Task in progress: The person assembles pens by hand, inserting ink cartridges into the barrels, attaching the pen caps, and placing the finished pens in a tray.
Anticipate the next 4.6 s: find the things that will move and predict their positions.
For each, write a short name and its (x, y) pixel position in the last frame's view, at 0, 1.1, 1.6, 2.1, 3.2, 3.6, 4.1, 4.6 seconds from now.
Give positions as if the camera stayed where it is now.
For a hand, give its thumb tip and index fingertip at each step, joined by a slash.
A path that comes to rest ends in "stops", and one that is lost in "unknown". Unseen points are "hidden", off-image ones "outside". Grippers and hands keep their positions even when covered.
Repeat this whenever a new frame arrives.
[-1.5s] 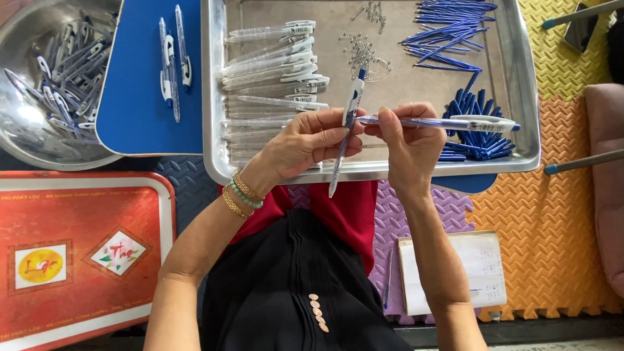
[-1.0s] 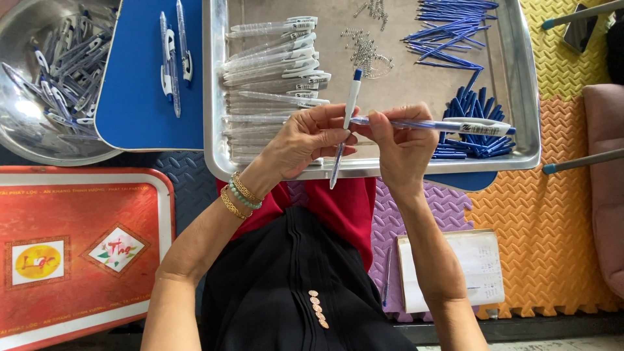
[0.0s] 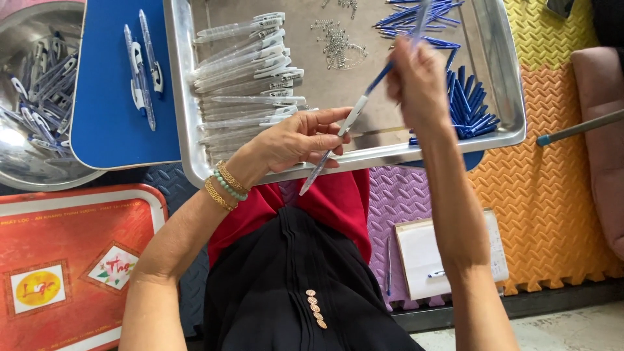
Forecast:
blue and white click pen: (419, 24) (430, 44) (462, 26) (463, 9) (375, 105) (371, 110) (342, 162) (387, 60)
clear pen with white clip: (336, 142) (324, 12) (278, 33) hidden hidden hidden hidden hidden
clear pen with white clip: (144, 87) (144, 87) (144, 87) (140, 79) (264, 106) (283, 112) (291, 114) (305, 123)
blue pen plunger: hidden hidden hidden hidden (271, 54) (290, 63) (302, 58) (334, 76)
thin blue ink cartridge: hidden (379, 47) (421, 36) hidden hidden hidden hidden hidden
left hand: (339, 143)/(357, 113) (336, 20)/(334, 13) (301, 35)/(304, 36) (149, 45)/(130, 28) (280, 113)/(285, 84) (300, 122)/(304, 90) (307, 116)/(308, 90) (317, 129)/(330, 103)
right hand: (397, 41)/(395, 61) (393, 51)/(389, 48) (438, 21)/(433, 20) (437, 17)/(428, 14) (310, 101)/(317, 92) (306, 104)/(312, 95) (305, 116)/(307, 122) (347, 68)/(341, 79)

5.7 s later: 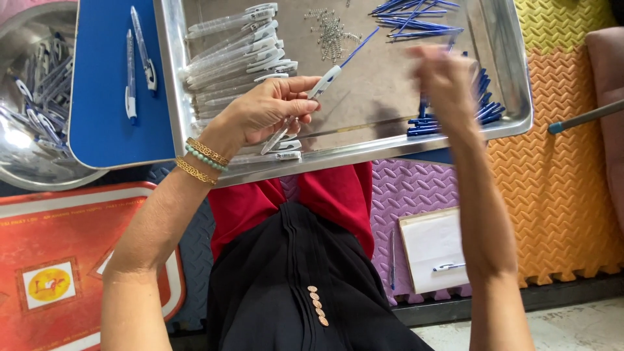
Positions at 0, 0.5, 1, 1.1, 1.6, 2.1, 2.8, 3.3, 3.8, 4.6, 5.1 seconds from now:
blue and white click pen: (447, 54) (444, 6) (433, 8) (431, 8) (395, 86) (384, 61) (339, 47) (413, 34) (385, 79) (348, 123) (373, 19)
clear pen with white clip: (302, 109) (282, 48) (291, 32) (277, 18) (245, 93) hidden hidden hidden hidden hidden hidden
clear pen with white clip: (131, 76) (131, 76) (131, 76) (131, 76) (131, 76) (137, 74) (232, 78) (288, 99) (297, 102) (302, 98) (305, 104)
blue pen plunger: hidden hidden hidden hidden hidden hidden (294, 75) (321, 45) (316, 41) (317, 41) (344, 56)
thin blue ink cartridge: (359, 48) (398, 25) (413, 19) hidden hidden hidden hidden hidden hidden hidden hidden
left hand: (316, 111)/(329, 86) (300, 39)/(314, 39) (294, 10)/(304, 16) (289, 16)/(295, 16) (258, 102)/(261, 89) (141, 69)/(133, 65) (248, 86)/(247, 71) (289, 104)/(303, 83) (294, 101)/(307, 78) (300, 97)/(308, 71) (307, 112)/(321, 82)
right hand: (425, 49)/(408, 59) outside/(418, 7) outside/(443, 19) (432, 12)/(421, 22) (403, 97)/(408, 88) (394, 70)/(400, 65) (313, 69)/(305, 64) (396, 35)/(354, 46) (332, 80)/(336, 74) (316, 90)/(321, 99) (354, 28)/(357, 61)

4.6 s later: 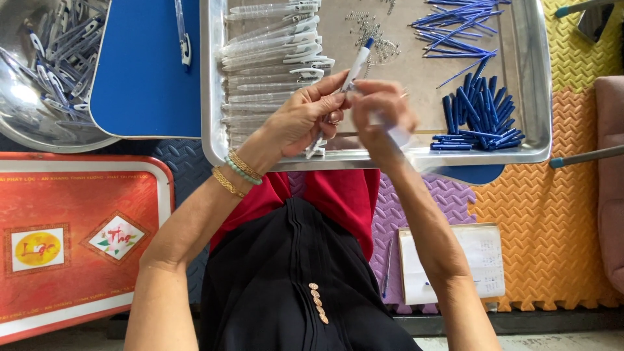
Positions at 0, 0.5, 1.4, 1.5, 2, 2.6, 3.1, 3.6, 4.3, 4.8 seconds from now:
blue and white click pen: (390, 129) (431, 30) (434, 28) (451, 23) (440, 17) (523, 52) (557, 51) (414, 73) (388, 53) (399, 53)
clear pen with white clip: (340, 97) (343, 104) (337, 63) (318, 52) (352, 32) (353, 41) (270, 79) stops
clear pen with white clip: (181, 27) (181, 27) (181, 27) (181, 27) (181, 27) (181, 27) (174, 25) (168, 23) (274, 41) (339, 119)
blue pen plunger: (369, 43) (393, 62) hidden hidden hidden hidden hidden hidden hidden hidden
blue pen plunger: hidden hidden hidden hidden hidden hidden hidden hidden (333, 78) (343, 69)
left hand: (342, 95)/(352, 71) (347, 112)/(363, 84) (352, 71)/(358, 78) (333, 53)/(340, 57) (369, 49)/(363, 36) (369, 40)/(369, 37) (201, 6)/outside (167, 28)/(156, 17) (293, 54)/(285, 38) (337, 126)/(352, 115)
right hand: (363, 91)/(367, 101) (410, 36)/(405, 68) (409, 25)/(402, 34) (435, 13)/(423, 24) (417, 1)/(411, 23) (510, 63)/(505, 80) (534, 51)/(519, 72) (430, 91)/(426, 92) (364, 74)/(343, 74) (372, 73)/(366, 84)

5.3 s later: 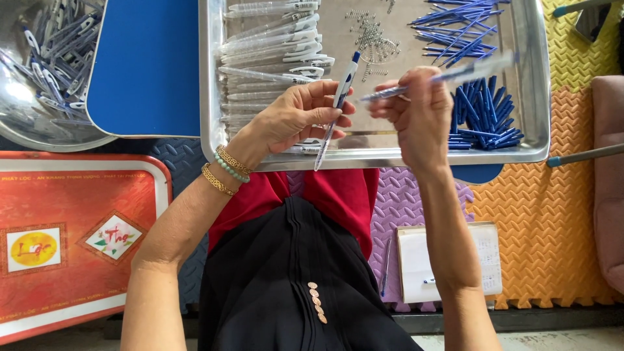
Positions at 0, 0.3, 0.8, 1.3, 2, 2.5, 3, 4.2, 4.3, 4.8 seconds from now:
blue and white click pen: (439, 79) (419, 99) (404, 128) (401, 54) (393, 85) (495, 28) (522, 71) (518, 52) (521, 52) (468, 77)
clear pen with white clip: (336, 111) (334, 110) (332, 113) (330, 124) (326, 136) (302, 119) (331, 99) (320, 42) (319, 37) (275, 51)
blue pen plunger: (356, 58) (350, 56) (350, 56) (367, 74) hidden hidden hidden hidden hidden hidden
thin blue ink cartridge: hidden hidden hidden hidden hidden hidden (311, 110) (469, 58) (468, 74) hidden
left hand: (341, 112)/(352, 90) (336, 112)/(347, 95) (340, 111)/(348, 94) (336, 123)/(355, 113) (331, 140)/(353, 134) (315, 119)/(328, 112) (345, 98)/(355, 101) unknown
right hand: (421, 72)/(407, 81) (378, 94)/(380, 90) (360, 106)/(369, 105) (375, 69)/(362, 64) (371, 89)/(371, 108) (483, 22)/(469, 53) (504, 67)/(505, 87) (490, 39)/(490, 36) (496, 36)/(500, 30) (479, 78)/(469, 67)

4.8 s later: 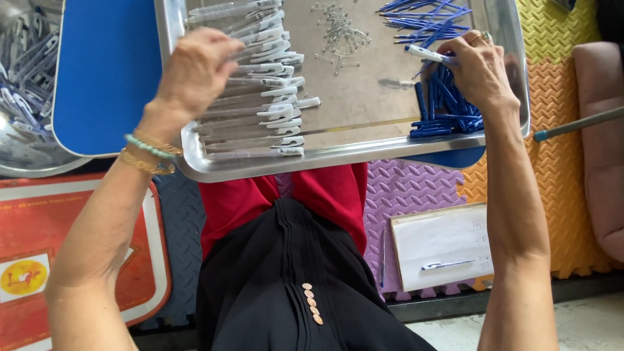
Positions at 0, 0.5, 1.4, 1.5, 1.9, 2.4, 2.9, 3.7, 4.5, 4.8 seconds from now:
blue and white click pen: (441, 59) (458, 68) (484, 84) (490, 87) hidden hidden hidden (504, 53) (463, 34) (349, 17)
bunch of pens: hidden hidden hidden hidden (51, 84) (58, 115) outside (168, 21) (151, 0) (151, 0)
clear pen with white clip: hidden hidden hidden hidden hidden hidden hidden hidden (148, 64) (262, 70)
left hand: (235, 66)/(242, 49) (117, 82)/(112, 63) (128, 100)/(118, 114) (90, 94)/(61, 104) (124, 117)/(66, 118) (96, 126)/(82, 126) (11, 79)/outside (174, 40)/outside (147, 59)/outside (258, 61)/outside
right hand: (452, 59)/(441, 48) (465, 67)/(456, 61) (479, 91)/(475, 76) (479, 82)/(481, 83) (502, 78)/(491, 82) (493, 48)/(478, 53) (482, 37)/(465, 42) (471, 46)/(457, 47) (411, 32)/(403, 25) (312, 35)/(299, 22)

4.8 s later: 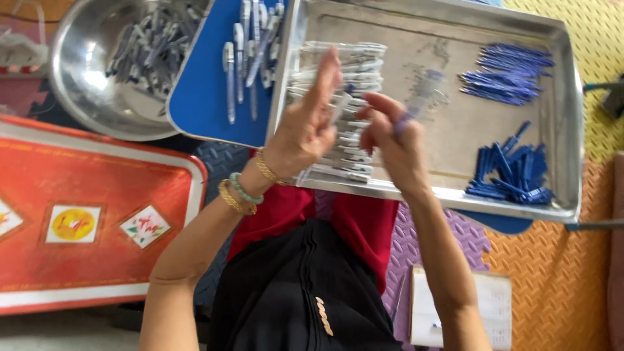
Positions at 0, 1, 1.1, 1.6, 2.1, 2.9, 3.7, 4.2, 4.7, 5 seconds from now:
blue and white click pen: (411, 109) (479, 150) (476, 149) (447, 178) (487, 113) (545, 130) (496, 81) (549, 81) (540, 86) (528, 97)
clear pen with white clip: (327, 132) (393, 137) (394, 137) (393, 140) (388, 148) (373, 135) (384, 78) hidden hidden hidden
blue pen plunger: hidden (423, 97) (424, 96) (425, 96) (434, 117) hidden hidden hidden hidden hidden
thin blue ink cartridge: hidden hidden hidden hidden hidden (434, 102) (454, 85) hidden hidden hidden
left hand: (323, 120)/(326, 56) (401, 147)/(408, 120) (403, 148)/(409, 121) (403, 145)/(406, 120) (399, 153)/(414, 128) (388, 141)/(402, 110) (387, 68)/(401, 64) (300, 68)/(311, 51) (245, 31)/(238, 15) (244, 33)/(241, 28)
right hand: (376, 114)/(367, 100) (418, 130)/(423, 126) (416, 130)/(421, 126) (403, 137)/(409, 139) (443, 114)/(429, 112) (542, 128)/(531, 136) (485, 67)/(479, 76) (555, 68)/(545, 74) (550, 70)/(512, 85) (497, 90)/(488, 96)

